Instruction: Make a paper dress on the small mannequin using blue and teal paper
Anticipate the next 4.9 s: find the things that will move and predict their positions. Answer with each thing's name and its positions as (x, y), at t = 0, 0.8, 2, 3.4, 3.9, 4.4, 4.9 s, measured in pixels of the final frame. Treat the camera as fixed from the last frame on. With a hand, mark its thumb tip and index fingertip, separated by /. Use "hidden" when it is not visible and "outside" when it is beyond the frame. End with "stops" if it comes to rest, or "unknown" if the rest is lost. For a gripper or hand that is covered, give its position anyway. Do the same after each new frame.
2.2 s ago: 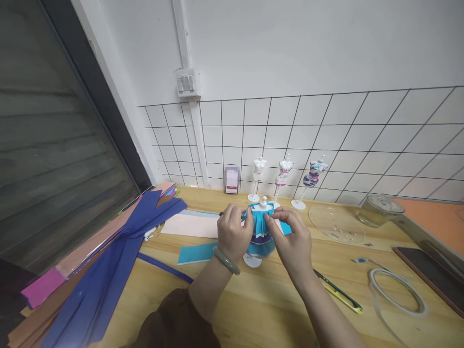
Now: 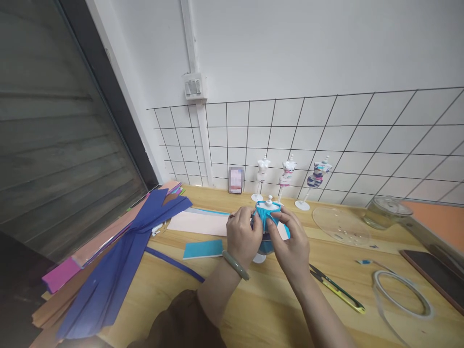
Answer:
small mannequin in teal and blue paper dress: (266, 234) (274, 236) (274, 245) (266, 243) stops
wide teal paper strip with white tape: (268, 205) (272, 215) (275, 230) (288, 226) (282, 197) (268, 235) (271, 256)
left hand: (256, 214)/(258, 214) (276, 220)/(271, 209) (272, 218)/(274, 210) (269, 208)/(267, 211) (263, 186)/(262, 185) (251, 207)/(251, 207) (246, 246)/(246, 245)
right hand: (272, 222)/(272, 216) (284, 230)/(278, 222) (290, 245)/(286, 239) (291, 246)/(293, 229) (312, 214)/(305, 205) (290, 246)/(283, 241) (299, 258)/(296, 249)

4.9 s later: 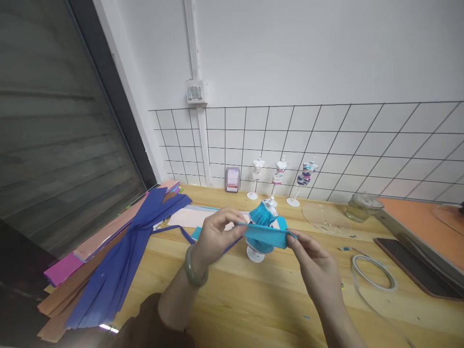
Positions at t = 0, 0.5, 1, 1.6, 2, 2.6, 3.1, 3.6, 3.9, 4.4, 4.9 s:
small mannequin in teal and blue paper dress: (261, 230) (261, 230) (261, 230) (261, 230) (261, 230) (261, 230) (261, 230) (261, 230) (261, 230) (261, 230) (261, 243)
wide teal paper strip with white tape: (266, 236) (281, 280) (273, 328) (264, 277) (264, 274) (261, 222) (264, 221) (267, 222) (268, 224) (267, 223) (264, 231)
left hand: (246, 227)/(246, 226) (292, 338)/(297, 331) (267, 281)/(266, 264) (252, 253)/(252, 240) (252, 247)/(249, 245) (253, 197)/(252, 199) (256, 197)/(255, 199) (259, 197)/(257, 200) (258, 200)/(256, 202) (254, 205)/(252, 207) (255, 215)/(253, 216)
right hand: (289, 238)/(286, 232) (286, 289)/(290, 322) (278, 326)/outside (283, 282)/(293, 310) (283, 280)/(293, 308) (276, 234)/(272, 242) (278, 232)/(275, 235) (281, 232)/(279, 238) (284, 230)/(282, 236) (288, 222)/(285, 223) (280, 220)/(274, 223)

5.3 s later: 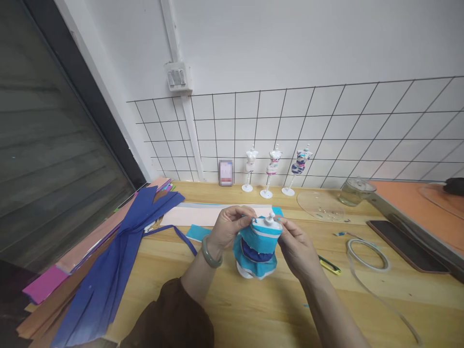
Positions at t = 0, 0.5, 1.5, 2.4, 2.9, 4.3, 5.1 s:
small mannequin in teal and blue paper dress: (257, 250) (260, 262) (264, 258) (260, 233) (261, 232) (272, 231) (272, 231)
wide teal paper strip with white tape: (262, 237) (263, 246) (270, 239) (265, 214) (266, 213) (274, 223) (280, 248)
left hand: (253, 221)/(252, 220) (251, 228)/(251, 227) (261, 232)/(262, 225) (265, 206)/(260, 211) (264, 205)/(260, 210) (264, 223)/(254, 198) (263, 249)/(260, 234)
right hand: (276, 223)/(269, 221) (274, 230)/(268, 228) (281, 228)/(275, 227) (272, 205)/(267, 208) (271, 205)/(267, 209) (301, 220)/(292, 218) (315, 243)/(306, 240)

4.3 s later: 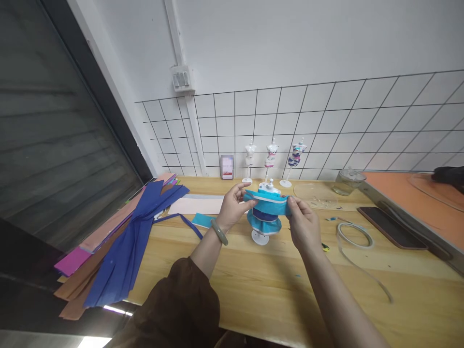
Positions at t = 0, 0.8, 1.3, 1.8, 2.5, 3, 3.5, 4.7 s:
wide teal paper strip with white tape: (268, 203) (271, 221) (267, 263) stops
left hand: (258, 202)/(251, 183) (257, 220)/(255, 211) (254, 255)/(252, 254) (252, 259)/(251, 256) (257, 260)/(259, 254) (254, 258)/(258, 257) (249, 256)/(255, 258) (252, 255)/(255, 254)
right hand: (290, 198)/(283, 199) (300, 216)/(294, 216) (287, 263)/(286, 249) (286, 271)/(282, 260) (288, 265)/(284, 262) (287, 268)/(283, 266) stops

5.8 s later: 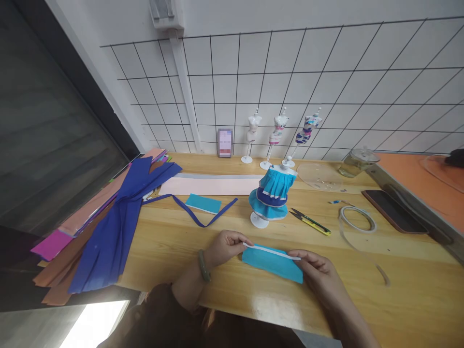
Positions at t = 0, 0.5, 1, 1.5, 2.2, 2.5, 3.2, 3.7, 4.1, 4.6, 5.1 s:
wide teal paper strip with white tape: (273, 264) (272, 259) (316, 233) (306, 206) (314, 208) stops
long narrow dark blue paper strip: (197, 222) (197, 222) (197, 222) (193, 216) (198, 224) (213, 243) (214, 243) (214, 242) (216, 243) (214, 244) (210, 246)
left hand: (251, 246)/(253, 247) (251, 244)/(254, 246) (247, 237)/(250, 240) (219, 217)/(222, 211) (223, 234)/(228, 236) (248, 257)/(251, 261) (248, 251)/(253, 248) (247, 249)/(252, 251) (252, 254)/(256, 252) (254, 254)/(256, 251) (255, 258)/(257, 258)
right hand: (294, 258)/(288, 256) (294, 255)/(290, 255) (340, 236)/(336, 231) (320, 215)/(319, 211) (294, 257)/(287, 244) (272, 270)/(263, 255) (292, 260)/(285, 263) (299, 258)/(291, 257) (304, 260)/(294, 257) (310, 265)/(300, 260) (319, 271)/(307, 266)

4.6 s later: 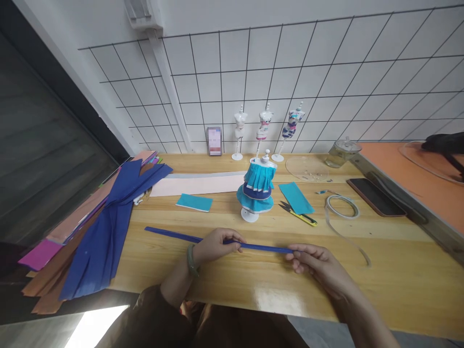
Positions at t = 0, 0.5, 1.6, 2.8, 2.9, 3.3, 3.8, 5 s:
long narrow dark blue paper strip: (204, 241) (198, 242) (194, 235) (210, 163) (210, 162) (218, 162) (223, 176) (226, 189)
left hand: (242, 247)/(245, 244) (241, 250)/(244, 250) (244, 235)/(246, 232) (229, 166)/(230, 167) (229, 165)/(229, 165) (238, 166)/(237, 166) (248, 165)/(244, 169) (249, 171)/(246, 173)
right hand: (295, 253)/(287, 249) (302, 257)/(293, 254) (303, 256)/(298, 247) (276, 174)/(277, 176) (275, 173)/(277, 177) (282, 174)/(285, 180) (290, 172)/(292, 179) (277, 170)/(280, 170)

